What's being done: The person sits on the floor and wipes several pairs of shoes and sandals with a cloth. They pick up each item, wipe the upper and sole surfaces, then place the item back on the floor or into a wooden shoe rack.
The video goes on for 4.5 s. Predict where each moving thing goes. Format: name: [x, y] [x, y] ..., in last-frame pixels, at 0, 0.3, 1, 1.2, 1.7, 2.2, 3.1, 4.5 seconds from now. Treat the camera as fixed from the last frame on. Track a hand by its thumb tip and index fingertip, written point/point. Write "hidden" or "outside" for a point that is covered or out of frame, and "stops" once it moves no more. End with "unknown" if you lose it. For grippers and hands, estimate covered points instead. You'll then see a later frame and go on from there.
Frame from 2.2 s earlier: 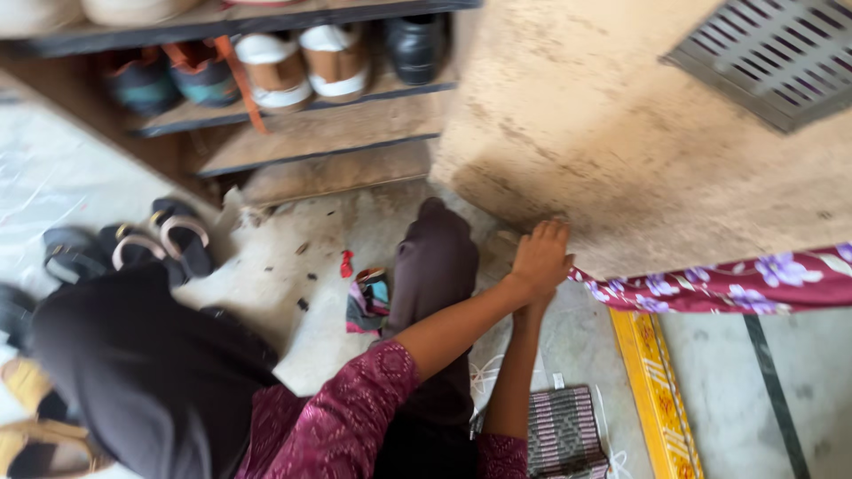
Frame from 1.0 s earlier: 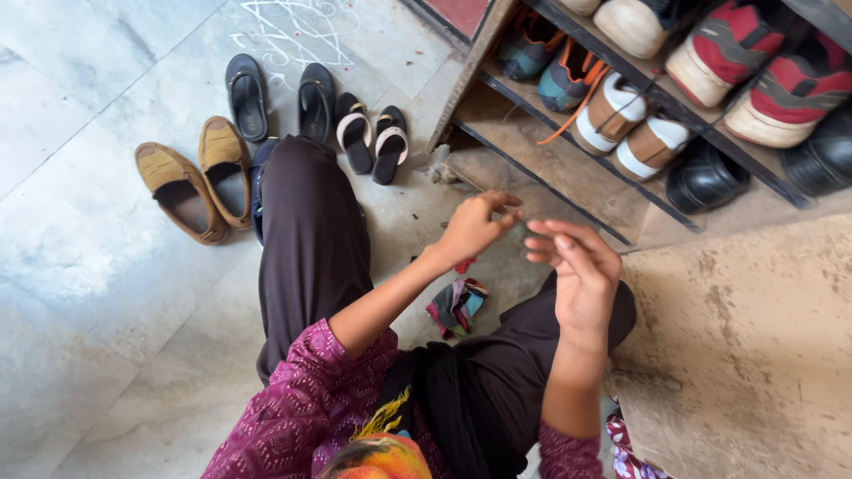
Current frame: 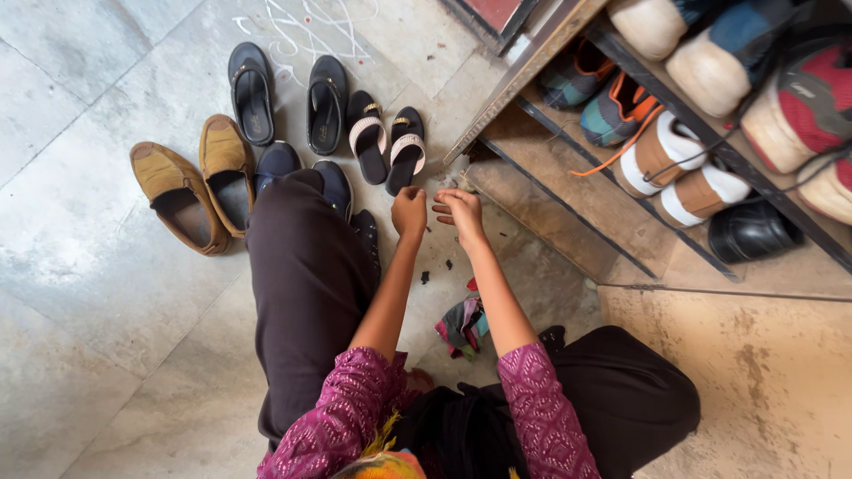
black sandal with pink beaded strap: [406, 149] [406, 149] [408, 149] [408, 150] [422, 192] [478, 226] [719, 242] [713, 189]
left hand: [421, 191]/[416, 189] [414, 183]/[408, 180] [409, 174]/[396, 165] [408, 176]/[389, 168] [419, 206]/[412, 211] [474, 209]/[466, 207] [682, 250]/[687, 218] [652, 186]/[677, 161]
right hand: [444, 196]/[438, 193] [435, 195]/[429, 192] [414, 193]/[419, 179] [414, 190]/[423, 173] [430, 218]/[438, 199] [494, 248]/[503, 237] [676, 283]/[736, 251] [457, 318]/[466, 321]

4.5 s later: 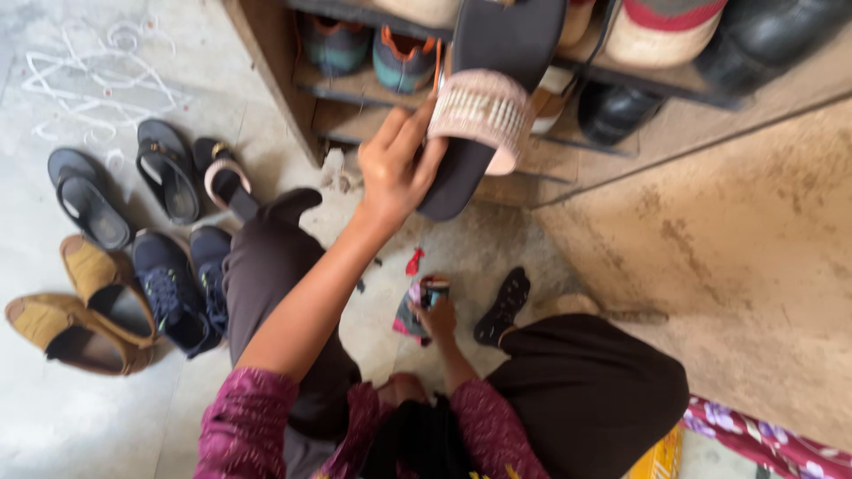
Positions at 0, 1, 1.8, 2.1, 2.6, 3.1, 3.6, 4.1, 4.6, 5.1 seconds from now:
black sandal with pink beaded strap: [487, 101] [498, 68] [605, 4] outside outside outside outside outside stops
multicolored cloth: [419, 309] [499, 180] [556, 181] [607, 141] [615, 107] outside outside outside outside outside
left hand: [436, 125]/[433, 91] [442, 114]/[439, 78] [532, 59]/[539, 4] [572, 76]/[565, 28] [534, 40]/outside [492, 1]/outside [494, 12]/outside [497, 23]/outside [493, 16]/outside [492, 6]/outside
right hand: [414, 299]/[426, 297] [506, 171]/[507, 162] [553, 128]/[560, 103] [629, 62]/[617, 66] [606, 54]/[608, 48] [827, 21]/outside outside [638, 10]/outside outside outside

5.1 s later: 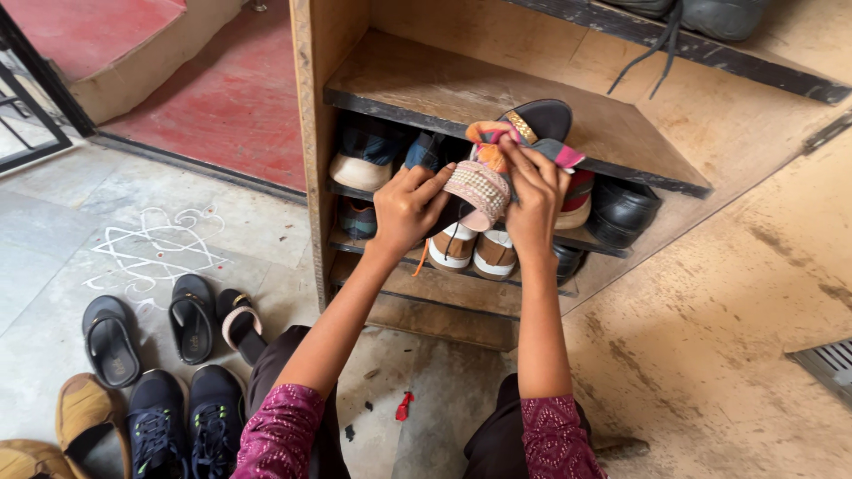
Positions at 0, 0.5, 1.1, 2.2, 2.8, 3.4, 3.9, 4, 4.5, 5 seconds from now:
black sandal with pink beaded strap: [490, 176] [495, 170] [490, 170] [501, 187] [501, 190] [492, 171] [496, 168] [495, 164] [508, 164] [498, 153]
multicolored cloth: [522, 149] [521, 161] [536, 171] [533, 244] [563, 150] [530, 188] [535, 155] [529, 156] [575, 180] [483, 244]
left hand: [445, 187]/[453, 164] [460, 190]/[464, 176] [454, 182]/[453, 166] [461, 188]/[464, 167] [464, 186]/[465, 168] [446, 174]/[444, 159] [469, 199]/[461, 168] [473, 201]/[459, 154] [492, 206]/[480, 166] [479, 199]/[469, 161]
right hand: [505, 171]/[502, 148] [519, 191]/[502, 167] [514, 180]/[512, 170] [541, 209]/[538, 205] [558, 169]/[565, 130] [529, 214]/[537, 177] [515, 177]/[543, 135] [522, 174]/[536, 134] [568, 181]/[579, 158] [491, 239]/[502, 222]

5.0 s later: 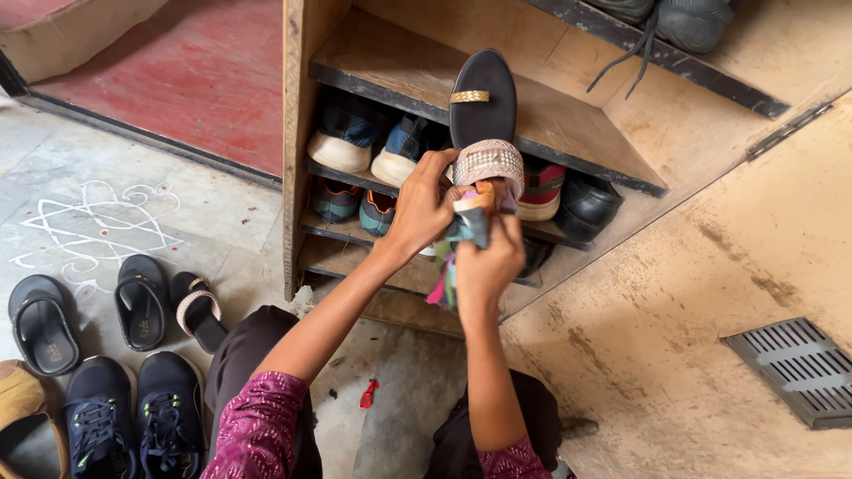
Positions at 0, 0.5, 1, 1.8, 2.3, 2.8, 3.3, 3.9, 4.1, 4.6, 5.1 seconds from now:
black sandal with pink beaded strap: [486, 144] [488, 145] [490, 137] [497, 139] [489, 138] [492, 136] [513, 138] [470, 119] [468, 108] [466, 108] [458, 101]
multicolored cloth: [466, 233] [488, 169] [495, 156] [495, 211] [472, 221] [496, 220] [500, 223] [465, 206] [474, 202] [558, 177] [458, 171]
left hand: [465, 188]/[457, 150] [463, 193]/[463, 154] [471, 187]/[460, 148] [476, 184]/[467, 148] [467, 182]/[458, 146] [471, 179]/[453, 153] [478, 199]/[482, 171] [445, 166]/[436, 138] [447, 157]/[436, 144] [448, 138]/[439, 132] [437, 127]/[429, 128]
right hand: [475, 228]/[486, 212] [469, 185]/[475, 161] [463, 182]/[466, 166] [463, 186]/[470, 180] [448, 223]/[469, 205] [470, 233]/[478, 213] [493, 228]/[494, 199] [486, 203]/[479, 187] [495, 191]/[489, 176] [550, 178]/[569, 151] [417, 194]/[426, 163]

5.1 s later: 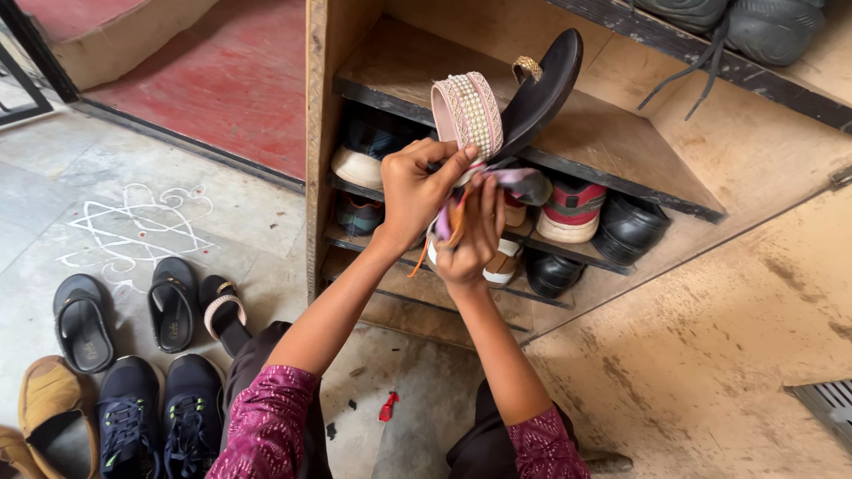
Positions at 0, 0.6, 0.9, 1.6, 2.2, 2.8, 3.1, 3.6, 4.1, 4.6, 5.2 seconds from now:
black sandal with pink beaded strap: [495, 122] [503, 132] [508, 131] [500, 128] [510, 140] [510, 135] [510, 149] [515, 152] [523, 154] stops
multicolored cloth: [490, 194] [503, 190] [553, 169] [506, 180] [567, 186] [573, 193] [591, 194] [596, 208] [596, 197] [592, 203] [569, 204]
left hand: [471, 149]/[463, 149] [469, 156]/[459, 150] [472, 157]/[462, 149] [471, 166]/[457, 156] [480, 172]/[480, 159] [478, 169]/[475, 160] [475, 175]/[484, 173] [481, 186]/[496, 182] [487, 191]/[503, 188] [487, 195]/[506, 189] [490, 202]/[511, 193]
right hand: [446, 216]/[458, 185] [465, 194]/[473, 175] [534, 178]/[549, 151] [488, 191]/[502, 163] [573, 179]/[598, 153] [528, 178]/[540, 153] [587, 191]/[613, 146] [544, 196]/[550, 165] [561, 195]/[578, 151] [558, 187]/[567, 162] [560, 200]/[563, 174]

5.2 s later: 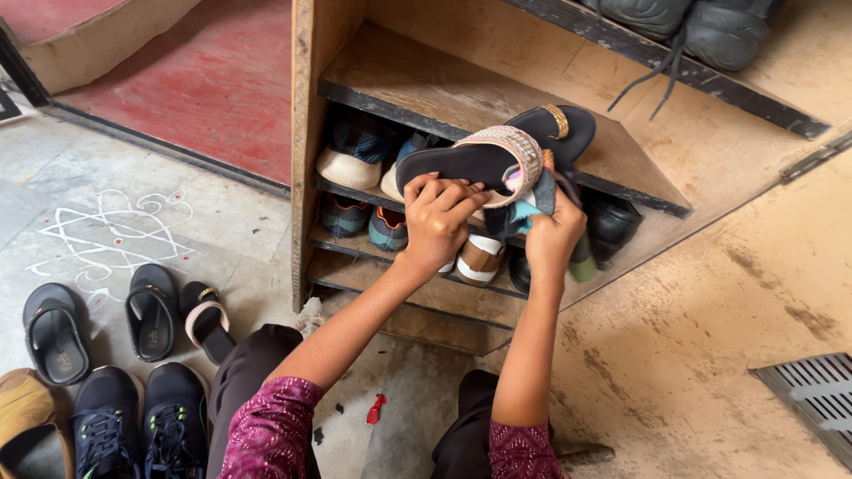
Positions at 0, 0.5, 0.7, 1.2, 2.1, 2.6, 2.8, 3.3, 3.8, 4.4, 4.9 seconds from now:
black sandal with pink beaded strap: [498, 157] [512, 157] [512, 158] [524, 165] [484, 193] [453, 137] [454, 138] [464, 134] [454, 128] [449, 124] [447, 123]
multicolored cloth: [546, 202] [514, 245] [498, 245] [530, 235] [564, 196] [678, 263] [607, 237] [534, 193] [521, 194] [482, 164] [432, 203]
left hand: [468, 201]/[488, 192] [495, 227]/[497, 211] [491, 227]/[488, 220] [500, 221]/[503, 214] [493, 216]/[477, 212] [451, 158]/[449, 164] [451, 161]/[452, 168] [470, 162]/[446, 178] [456, 151]/[436, 171] [447, 141]/[430, 165] [440, 138]/[426, 162]
right hand: [537, 198]/[539, 172] [529, 210]/[545, 193] [498, 209]/[549, 198] [547, 208]/[575, 186] [573, 187]/[591, 168] [732, 251]/[758, 238] [637, 216]/[669, 210] [502, 173]/[528, 154] [516, 169]/[510, 152] [466, 181]/[472, 151] [401, 217]/[402, 204]

